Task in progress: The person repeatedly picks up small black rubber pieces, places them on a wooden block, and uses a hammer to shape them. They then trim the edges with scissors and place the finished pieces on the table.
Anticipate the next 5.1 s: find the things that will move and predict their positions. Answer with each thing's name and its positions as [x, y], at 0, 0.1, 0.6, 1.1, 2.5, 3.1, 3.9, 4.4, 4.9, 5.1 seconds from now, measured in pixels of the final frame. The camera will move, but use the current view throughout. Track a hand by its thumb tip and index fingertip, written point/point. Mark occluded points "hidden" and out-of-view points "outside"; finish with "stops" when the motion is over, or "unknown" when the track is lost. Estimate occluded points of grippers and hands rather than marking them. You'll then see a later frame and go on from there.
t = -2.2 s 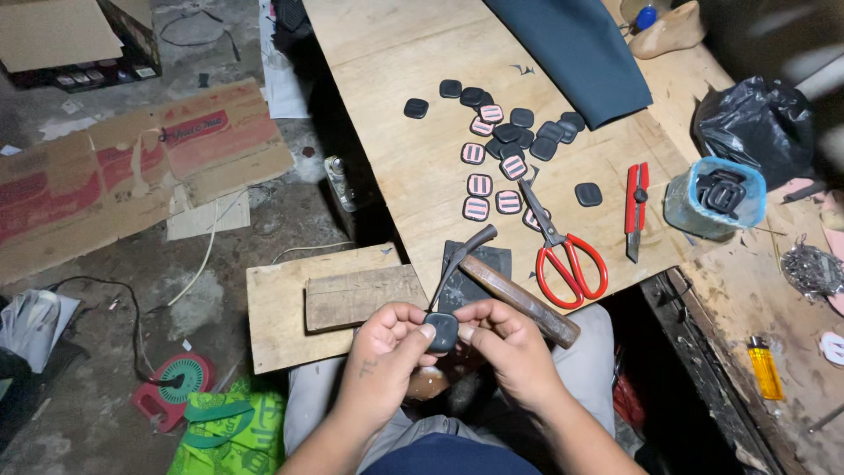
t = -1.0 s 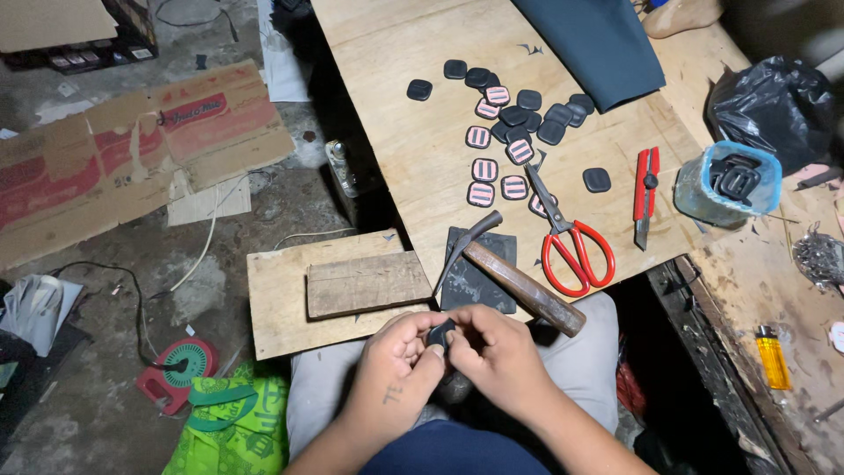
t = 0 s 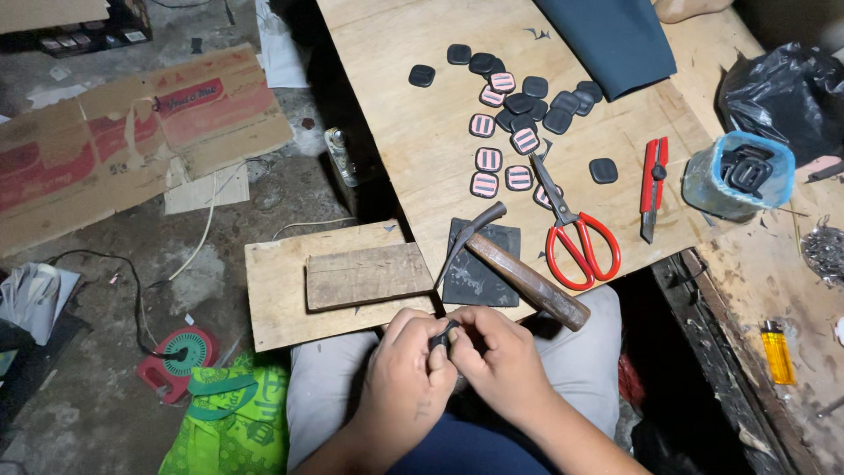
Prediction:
black rubber buckle piece with pink-striped back: [443, 335] [447, 337] [445, 343] [416, 307] [443, 354] [429, 321] [415, 317] [445, 358] [434, 324] [440, 332]
wooden-handled hammer: [516, 273] [516, 273] [516, 273] [516, 263] [499, 378] [500, 374] [497, 363] [495, 363] [493, 380] [496, 383]
left hand: [439, 347]/[440, 326] [440, 347]/[445, 327] [448, 333]/[447, 320] [398, 312]/[403, 298] [429, 350]/[428, 348] [416, 331]/[413, 314] [406, 331]/[402, 325] [435, 359]/[438, 347] [425, 342]/[425, 334] [426, 349]/[433, 343]
right hand: [454, 336]/[456, 321] [456, 341]/[454, 324] [463, 331]/[462, 315] [509, 286]/[535, 260] [460, 400]/[474, 381] [465, 388]/[473, 371] [452, 345]/[472, 329] [463, 371]/[469, 349] [451, 387]/[454, 364] [447, 389]/[467, 371]

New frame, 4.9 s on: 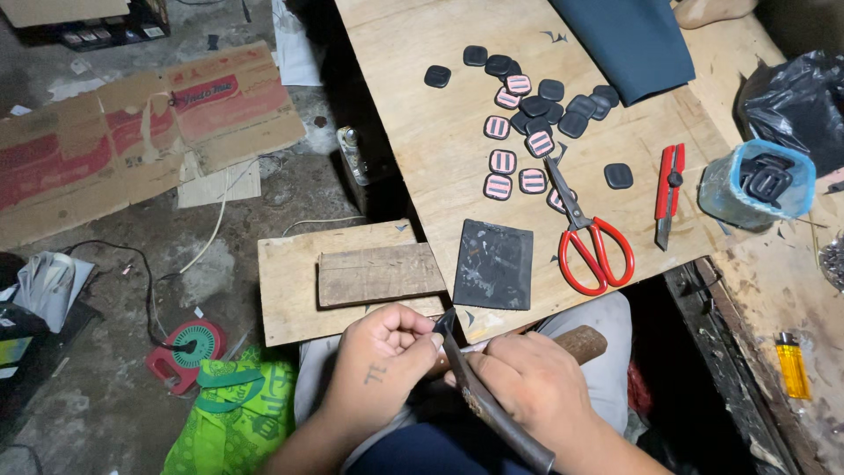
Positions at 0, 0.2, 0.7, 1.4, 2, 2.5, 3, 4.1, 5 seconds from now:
black rubber buckle piece with pink-striped back: [444, 325] [450, 333] [456, 333] [450, 328] [438, 336] [446, 353] [390, 274] stops
wooden-handled hammer: [504, 383] [507, 386] [507, 371] [504, 373] [492, 372] [498, 378] [495, 328] [473, 307] [442, 304]
left hand: [435, 342]/[435, 334] [436, 350]/[443, 344] [443, 341]/[445, 333] [433, 341]/[435, 330] [418, 339]/[424, 334] [427, 355]/[433, 351] [378, 298]/[386, 281] [378, 291]/[392, 256] [381, 294]/[390, 268]
right hand: [460, 389]/[465, 366] [456, 390]/[477, 373] [458, 375]/[484, 370] [461, 377]/[484, 365] [443, 376]/[472, 370] [447, 384]/[475, 378] [489, 347]/[493, 285] [455, 301]/[460, 254] [431, 313]/[435, 264]

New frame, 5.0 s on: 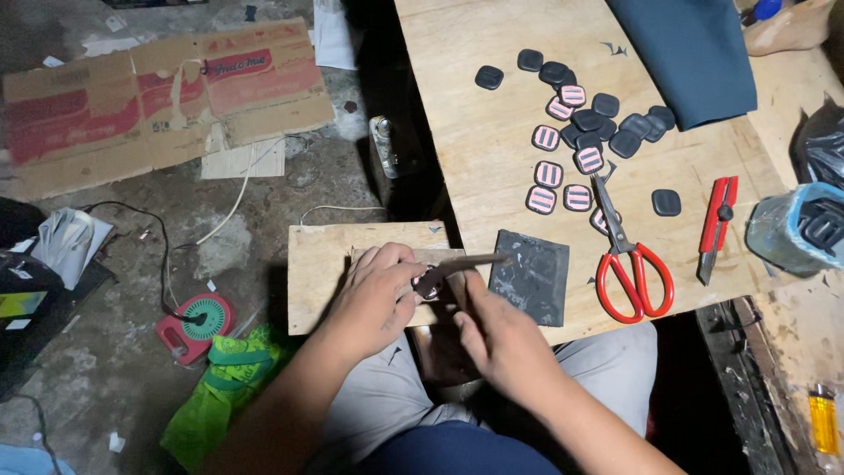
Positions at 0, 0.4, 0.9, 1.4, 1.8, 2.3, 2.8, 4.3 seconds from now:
black rubber buckle piece with pink-striped back: [425, 282] [426, 283] [426, 285] [416, 282] [415, 281] [414, 283] [424, 279] [465, 304]
wooden-handled hammer: [472, 314] [468, 316] [503, 322] [471, 320] [465, 325] [474, 313] [524, 324] [526, 374]
left hand: [411, 296]/[422, 270] [431, 304]/[421, 271] [429, 304]/[428, 272] [415, 298]/[422, 266] [415, 298]/[421, 269] [420, 298]/[418, 267] [418, 277]/[433, 281] [453, 326]/[448, 315]
right hand: [460, 322]/[469, 273] [454, 327]/[461, 297] [492, 331]/[504, 286] [461, 334]/[462, 292] [459, 347]/[453, 301] [464, 324]/[469, 301] [508, 338]/[512, 298] [505, 376]/[513, 347]

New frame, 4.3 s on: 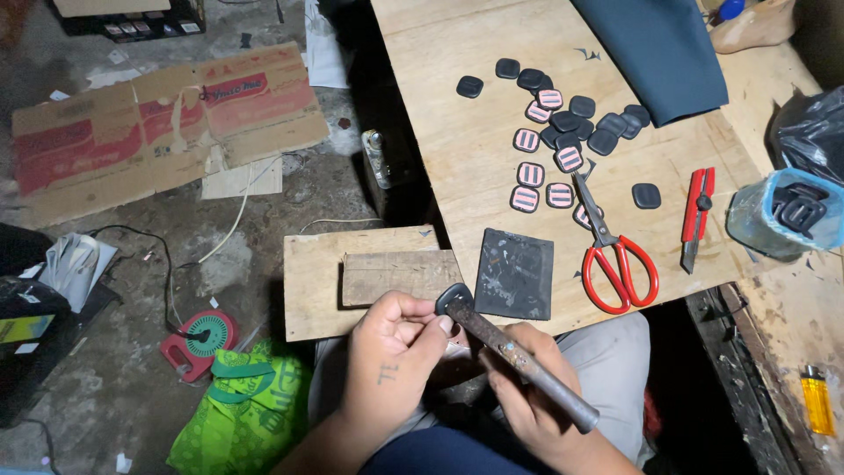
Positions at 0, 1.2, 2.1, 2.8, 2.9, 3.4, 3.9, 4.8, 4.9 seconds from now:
black rubber buckle piece with pink-striped back: [454, 301] [451, 337] [452, 341] [442, 336] [442, 338] [440, 345] [438, 350] [448, 351] [449, 351]
wooden-handled hammer: [516, 365] [508, 388] [506, 382] [511, 385] [510, 382] [504, 381] [497, 380] [510, 378] [510, 376]
left hand: [442, 322]/[438, 312] [440, 341]/[447, 327] [439, 349]/[452, 340] [432, 337]/[444, 318] [434, 340]/[446, 325] [438, 348]/[448, 335] [440, 350]/[454, 340] [439, 363]/[454, 340] [442, 360]/[459, 337]
right hand: [496, 368]/[501, 339] [472, 389]/[488, 370] [467, 386]/[485, 374] [471, 390]/[489, 372] [467, 384]/[489, 371] [468, 398]/[481, 377] [463, 387]/[466, 366] [470, 393]/[476, 377] [472, 391]/[482, 375]

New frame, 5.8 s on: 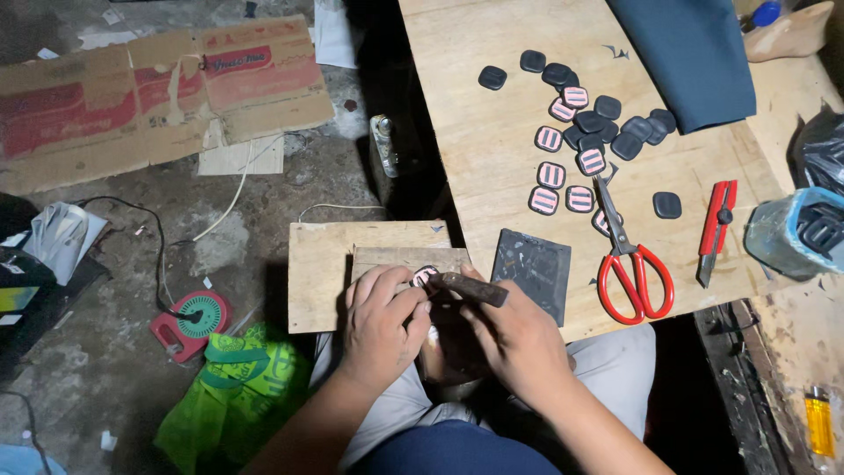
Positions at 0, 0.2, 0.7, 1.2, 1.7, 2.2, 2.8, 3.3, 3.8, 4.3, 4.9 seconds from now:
wooden-handled hammer: [484, 311] [475, 306] [475, 311] [473, 295] [472, 292] [488, 298] [503, 309] [489, 324] [479, 325] [484, 323] [487, 299]
left hand: [425, 308]/[423, 294] [421, 305]/[419, 292] [419, 308]/[419, 296] [423, 306]/[425, 298] [424, 307]/[423, 300] [424, 308]/[422, 299] [422, 304]/[421, 295] [424, 305]/[422, 285] [415, 303]/[412, 276] [420, 306]/[418, 297] [421, 302]/[418, 288]
right hand: [469, 318]/[462, 274] [455, 309]/[446, 264] [457, 319]/[450, 272] [446, 302]/[445, 275] [445, 302]/[451, 274] [463, 305]/[451, 271] [493, 327]/[487, 303] [478, 332]/[468, 281] [461, 331]/[452, 282] [468, 327]/[463, 281] [465, 301]/[466, 251]

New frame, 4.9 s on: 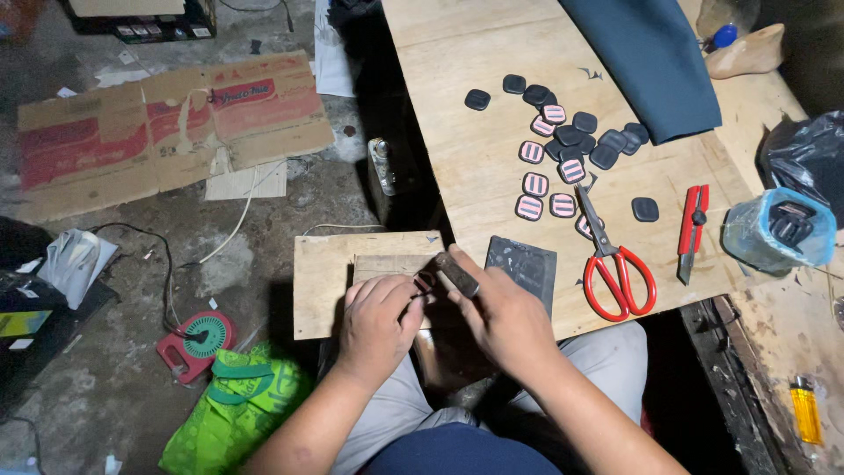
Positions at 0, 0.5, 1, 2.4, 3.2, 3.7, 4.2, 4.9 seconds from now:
black rubber buckle piece with pink-striped back: [423, 284] [451, 298] [570, 270] hidden hidden hidden hidden hidden
wooden-handled hammer: [479, 298] [554, 290] [549, 286] [549, 286] [549, 286] [545, 286] [563, 285] [563, 285]
black rubber buckle piece with pink-striped back: [645, 208] [645, 208] [645, 208] [634, 209] [461, 303] [420, 303] [440, 303] [421, 281]
left hand: [418, 305]/[415, 291] [434, 297]/[439, 298] [440, 268]/[433, 266] [426, 245]/[403, 252] [441, 320]/[447, 295] [412, 294]/[412, 284] [424, 303]/[429, 287] [414, 304]/[417, 289]
right hand: [459, 302]/[458, 255] [519, 285]/[524, 251] [583, 278]/[582, 264] [608, 219]/[621, 207] [480, 314]/[478, 301] [534, 303]/[553, 275] [599, 289]/[626, 266] [669, 235]/[700, 234]

